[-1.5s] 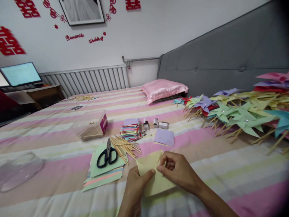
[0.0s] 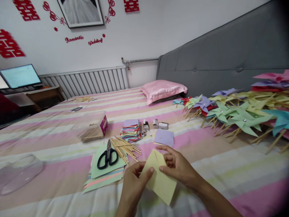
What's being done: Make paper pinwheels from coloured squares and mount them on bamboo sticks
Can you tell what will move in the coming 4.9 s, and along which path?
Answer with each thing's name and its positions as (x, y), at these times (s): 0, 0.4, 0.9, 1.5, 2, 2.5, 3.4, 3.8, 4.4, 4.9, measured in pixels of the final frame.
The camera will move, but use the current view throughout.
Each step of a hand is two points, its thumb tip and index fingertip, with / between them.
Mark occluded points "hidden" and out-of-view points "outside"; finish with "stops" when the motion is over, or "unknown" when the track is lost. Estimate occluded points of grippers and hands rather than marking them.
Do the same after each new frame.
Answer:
yellow paper pinwheel: (158, 174) (158, 178) (158, 178) (152, 173) (141, 168) (146, 170) (147, 169) (148, 168) (149, 168) (150, 168)
left hand: (154, 168)/(153, 167) (160, 177)/(159, 172) (161, 177)/(161, 174) (152, 169)/(153, 168) (139, 163)/(139, 161) (144, 166)/(145, 161) (149, 165)/(149, 165) (150, 165)/(149, 168) (153, 166)/(152, 168) (154, 166)/(153, 168)
right hand: (160, 168)/(157, 148) (161, 173)/(154, 151) (160, 173)/(154, 152) (157, 168)/(156, 149) (160, 166)/(154, 156) (157, 178)/(153, 179) (154, 168)/(157, 172) (154, 167)/(159, 170) (154, 165)/(161, 170) (155, 165)/(161, 170)

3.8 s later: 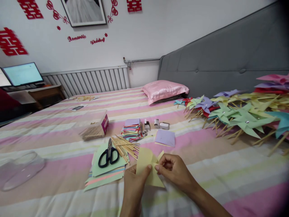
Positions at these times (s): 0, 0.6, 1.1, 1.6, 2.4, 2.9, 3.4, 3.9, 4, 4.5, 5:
yellow paper pinwheel: (149, 167) (151, 167) (151, 167) (152, 167) (158, 175) (156, 172) (156, 170) (141, 164) (141, 163) (144, 165) (147, 162)
left hand: (151, 164)/(151, 167) (154, 165)/(153, 167) (155, 165)/(154, 168) (154, 162)/(154, 161) (159, 169)/(161, 166) (157, 169)/(156, 166) (155, 166)/(154, 164) (139, 160)/(137, 155) (139, 160)/(136, 154) (143, 160)/(140, 153) (148, 160)/(146, 158)
right hand: (155, 166)/(160, 169) (156, 164)/(162, 169) (156, 164)/(163, 169) (155, 165)/(159, 153) (160, 169)/(157, 149) (158, 169)/(156, 150) (158, 167)/(156, 152) (163, 160)/(160, 154) (159, 169)/(153, 162) (155, 179)/(149, 176) (153, 166)/(155, 171)

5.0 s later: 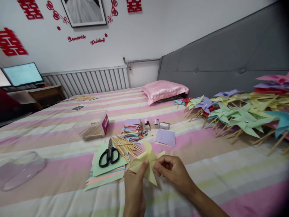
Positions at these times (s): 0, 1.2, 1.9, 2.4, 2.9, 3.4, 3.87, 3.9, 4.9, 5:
yellow paper pinwheel: (148, 162) (152, 162) (160, 173) (161, 178) (149, 168) (144, 164) (145, 164) (145, 164) (149, 159) (149, 159)
left hand: (148, 159)/(146, 157) (153, 160)/(150, 156) (156, 165)/(158, 167) (163, 175)/(159, 178) (149, 164)/(148, 168) (143, 162)/(141, 163) (146, 162)/(145, 167) (146, 162)/(145, 167) (152, 162)/(150, 164) (152, 162)/(151, 163)
right hand: (154, 166)/(156, 170) (156, 161)/(161, 150) (162, 167)/(160, 149) (161, 174)/(158, 148) (161, 159)/(161, 145) (157, 177)/(148, 172) (154, 176)/(149, 176) (153, 176)/(150, 176) (153, 162)/(155, 166) (153, 162)/(155, 167)

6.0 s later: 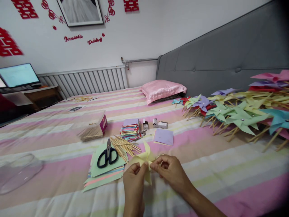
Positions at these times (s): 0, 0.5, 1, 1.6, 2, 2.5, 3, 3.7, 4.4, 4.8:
yellow paper pinwheel: (146, 160) (140, 161) (136, 160) (134, 161) (133, 160) (133, 161) (132, 160) (135, 160) stops
small metal pin: (150, 134) (150, 134) (150, 134) (146, 138) hidden hidden hidden hidden hidden hidden
left hand: (149, 162)/(148, 166) (140, 161)/(139, 165) (137, 161)/(137, 163) (134, 160)/(134, 164) (134, 160)/(134, 164) (134, 161)/(134, 163) (133, 160)/(133, 163) (135, 160)/(135, 163) stops
right hand: (151, 164)/(153, 168) (161, 150)/(159, 146) (151, 138)/(151, 134) (148, 138)/(148, 135) (145, 141)/(145, 137) (149, 151)/(149, 152) (156, 159)/(151, 163) (159, 157)/(154, 159) (158, 156)/(154, 155) (160, 154)/(157, 156)

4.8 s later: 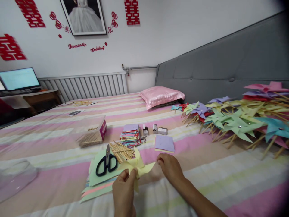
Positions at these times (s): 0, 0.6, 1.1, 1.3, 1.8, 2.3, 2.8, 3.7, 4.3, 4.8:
yellow paper pinwheel: (138, 167) (138, 167) (140, 166) (141, 166) (147, 167) (148, 168) (149, 168) (151, 168) (153, 167) (154, 168)
left hand: (138, 168)/(137, 171) (138, 168)/(138, 171) (141, 167)/(140, 169) (142, 167)/(141, 169) (147, 169)/(147, 173) (152, 171)/(150, 178) (153, 171)/(152, 179) stops
right hand: (162, 161)/(158, 163) (165, 163)/(159, 164) (164, 166)/(160, 167) (164, 163)/(161, 165) (155, 174)/(153, 176) (153, 173)/(151, 174) (154, 171)/(154, 175) (155, 171)/(155, 175) (157, 171)/(158, 162) (155, 172)/(149, 169)

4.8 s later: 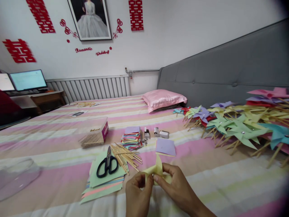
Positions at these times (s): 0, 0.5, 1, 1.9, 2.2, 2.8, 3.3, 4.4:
yellow paper pinwheel: (155, 171) (155, 173) (155, 173) (154, 173) (154, 172) (156, 173) (156, 172) (165, 162)
left hand: (154, 174)/(154, 181) (153, 173)/(152, 185) (153, 174)/(151, 185) (155, 173)/(154, 176) (155, 173)/(153, 178) (154, 174)/(155, 175) (157, 176)/(155, 182) (127, 160)/(128, 149)
right hand: (155, 175)/(150, 172) (156, 175)/(150, 174) (156, 176)/(151, 175) (155, 175)/(151, 174) (155, 176)/(151, 174) (154, 176)/(153, 175) (154, 178)/(152, 174) (164, 162)/(160, 159)

